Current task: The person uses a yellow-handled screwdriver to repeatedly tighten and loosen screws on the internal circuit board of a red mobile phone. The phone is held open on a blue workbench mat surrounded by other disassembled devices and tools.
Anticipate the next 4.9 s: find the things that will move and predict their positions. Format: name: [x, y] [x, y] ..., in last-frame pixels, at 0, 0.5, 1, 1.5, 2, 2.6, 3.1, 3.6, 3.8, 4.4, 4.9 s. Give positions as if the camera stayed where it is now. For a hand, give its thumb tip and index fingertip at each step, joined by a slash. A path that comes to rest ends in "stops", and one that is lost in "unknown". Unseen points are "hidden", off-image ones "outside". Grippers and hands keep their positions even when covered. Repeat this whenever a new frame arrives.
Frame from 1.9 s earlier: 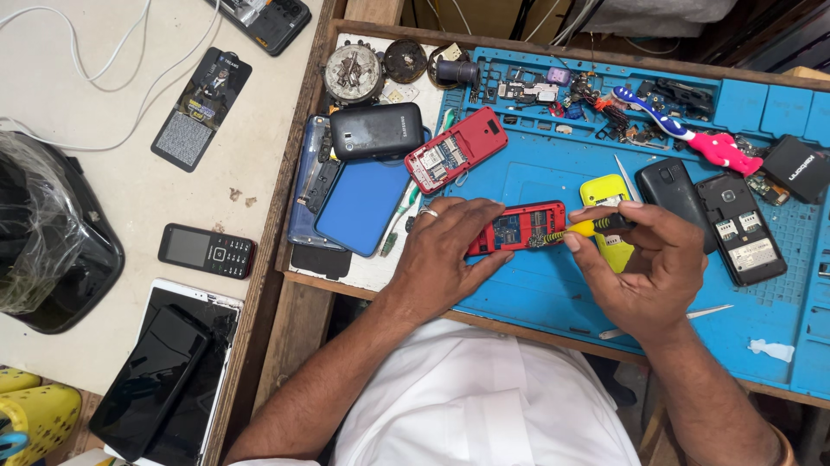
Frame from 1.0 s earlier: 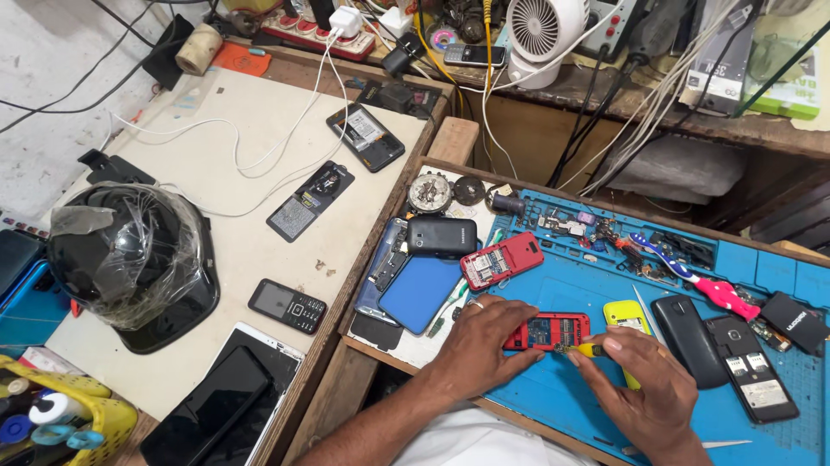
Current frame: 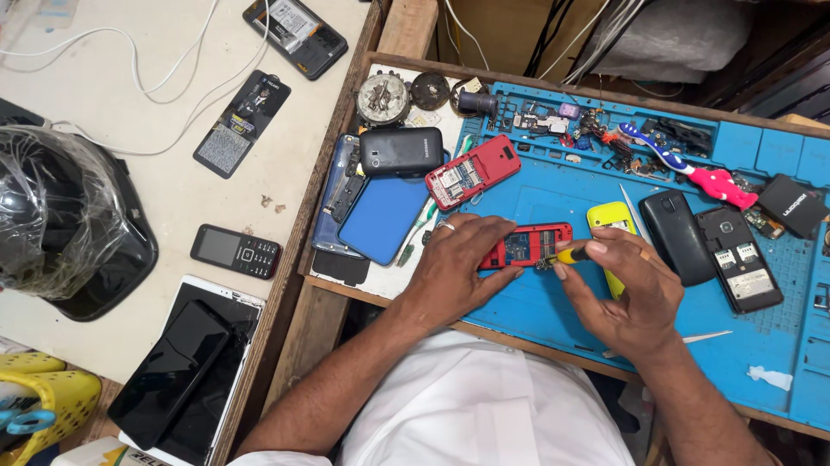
yellow-handled screwdriver: [568, 255] [572, 257] [581, 256] [576, 257] [599, 247] [591, 246] [583, 252] [570, 265] stops
right hand: [560, 264]/[594, 245] [564, 266]/[602, 247] [582, 268]/[621, 246] [560, 266]/[606, 248] [591, 257]/[647, 232] [582, 258]/[633, 231] [572, 262]/[616, 237] [555, 272]/[592, 263] [556, 275]/[593, 255] [555, 273]/[601, 263] [558, 270]/[592, 254]

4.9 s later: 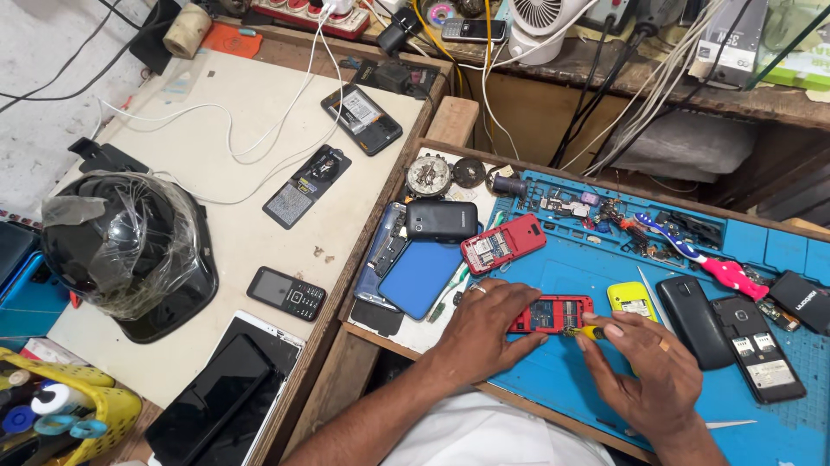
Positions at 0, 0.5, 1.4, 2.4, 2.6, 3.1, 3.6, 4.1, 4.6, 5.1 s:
right hand: [581, 340]/[612, 324] [579, 338]/[606, 317] [576, 337]/[606, 322] [569, 339]/[596, 319] [571, 338]/[591, 318] [575, 337]/[605, 322] [570, 337]/[605, 319] [571, 335]/[593, 317] [568, 338]/[601, 320] [568, 339]/[591, 321]

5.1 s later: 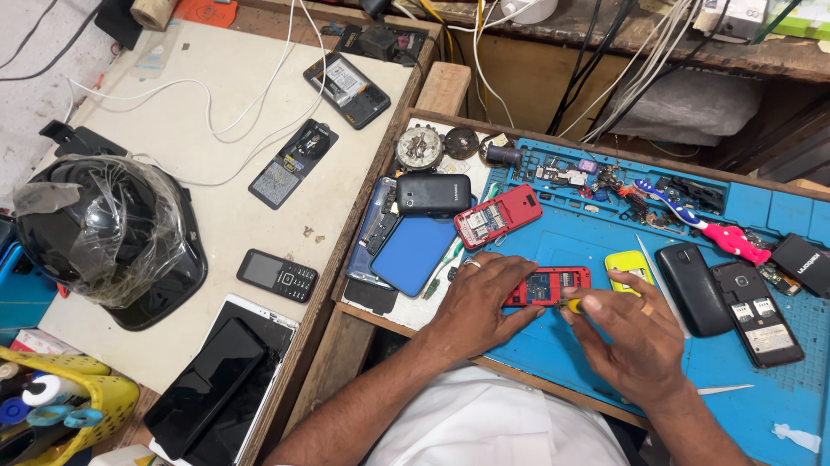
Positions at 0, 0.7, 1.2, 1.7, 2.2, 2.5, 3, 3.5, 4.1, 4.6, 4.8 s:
yellow-handled screwdriver: [575, 306] [576, 307] [579, 307] [575, 308] [582, 305] [570, 310] [582, 309] [583, 307] [594, 295] stops
right hand: [566, 316]/[589, 297] [568, 318]/[588, 299] [567, 317]/[593, 298] [564, 319]/[592, 298] [570, 317]/[601, 296] [566, 322]/[583, 300] [568, 319]/[601, 298] [570, 316]/[603, 295] [580, 309]/[614, 284] stops

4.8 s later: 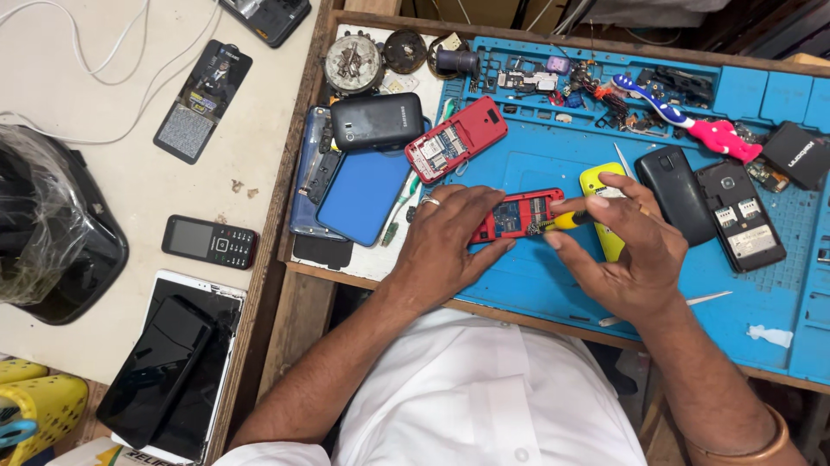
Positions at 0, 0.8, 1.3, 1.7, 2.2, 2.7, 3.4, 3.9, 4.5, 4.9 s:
yellow-handled screwdriver: [565, 220] [580, 208] [576, 210] [575, 210] [553, 230] [556, 227] [562, 227] [559, 228] [565, 223] [555, 231]
right hand: [552, 236]/[595, 203] [568, 222]/[619, 179] [563, 223]/[609, 185] [562, 224]/[608, 183] [545, 238]/[572, 218] [541, 237]/[577, 212] [550, 235]/[581, 212] [556, 236]/[581, 214] [547, 234]/[593, 211] [546, 242]/[575, 225]

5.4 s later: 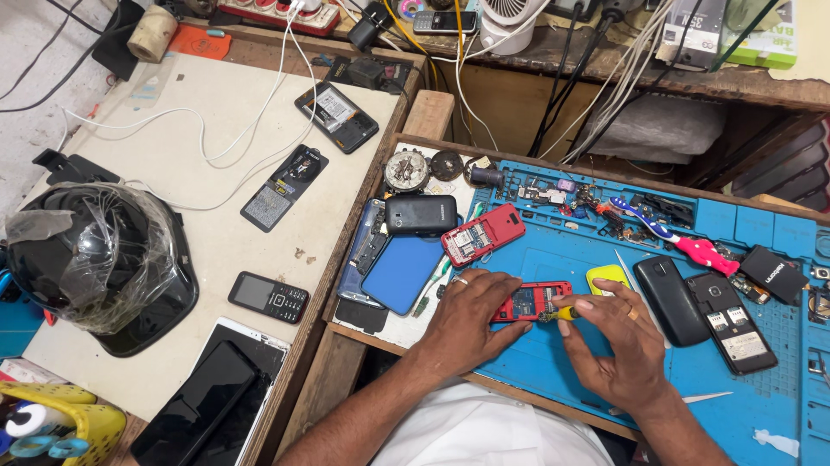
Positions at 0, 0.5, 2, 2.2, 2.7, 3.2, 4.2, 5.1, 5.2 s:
yellow-handled screwdriver: [565, 313] [569, 315] [585, 304] [585, 304] [570, 320] [556, 326] [576, 317] stops
right hand: [562, 323]/[583, 303] [558, 323]/[594, 305] [576, 313]/[615, 289] [575, 313]/[612, 290] [555, 326]/[592, 312] [551, 339]/[570, 320] [563, 326]/[600, 306] [566, 326]/[592, 301] [564, 325]/[592, 299]

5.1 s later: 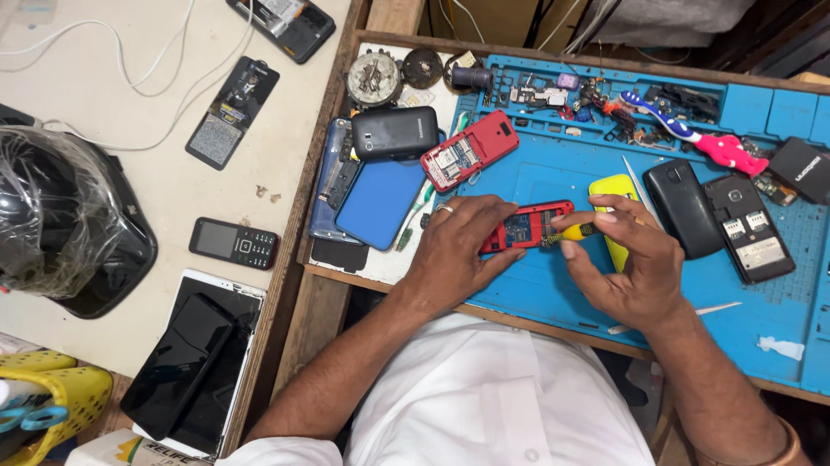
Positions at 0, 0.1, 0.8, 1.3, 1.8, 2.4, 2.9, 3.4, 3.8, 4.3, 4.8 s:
right hand: [565, 242]/[598, 216] [562, 241]/[598, 214] [572, 236]/[620, 200] [567, 236]/[612, 202] [552, 244]/[588, 226] [558, 247]/[597, 222] [568, 242]/[622, 215] [559, 244]/[601, 215] [546, 242]/[587, 227] [551, 251]/[580, 223] [550, 245]/[594, 219]

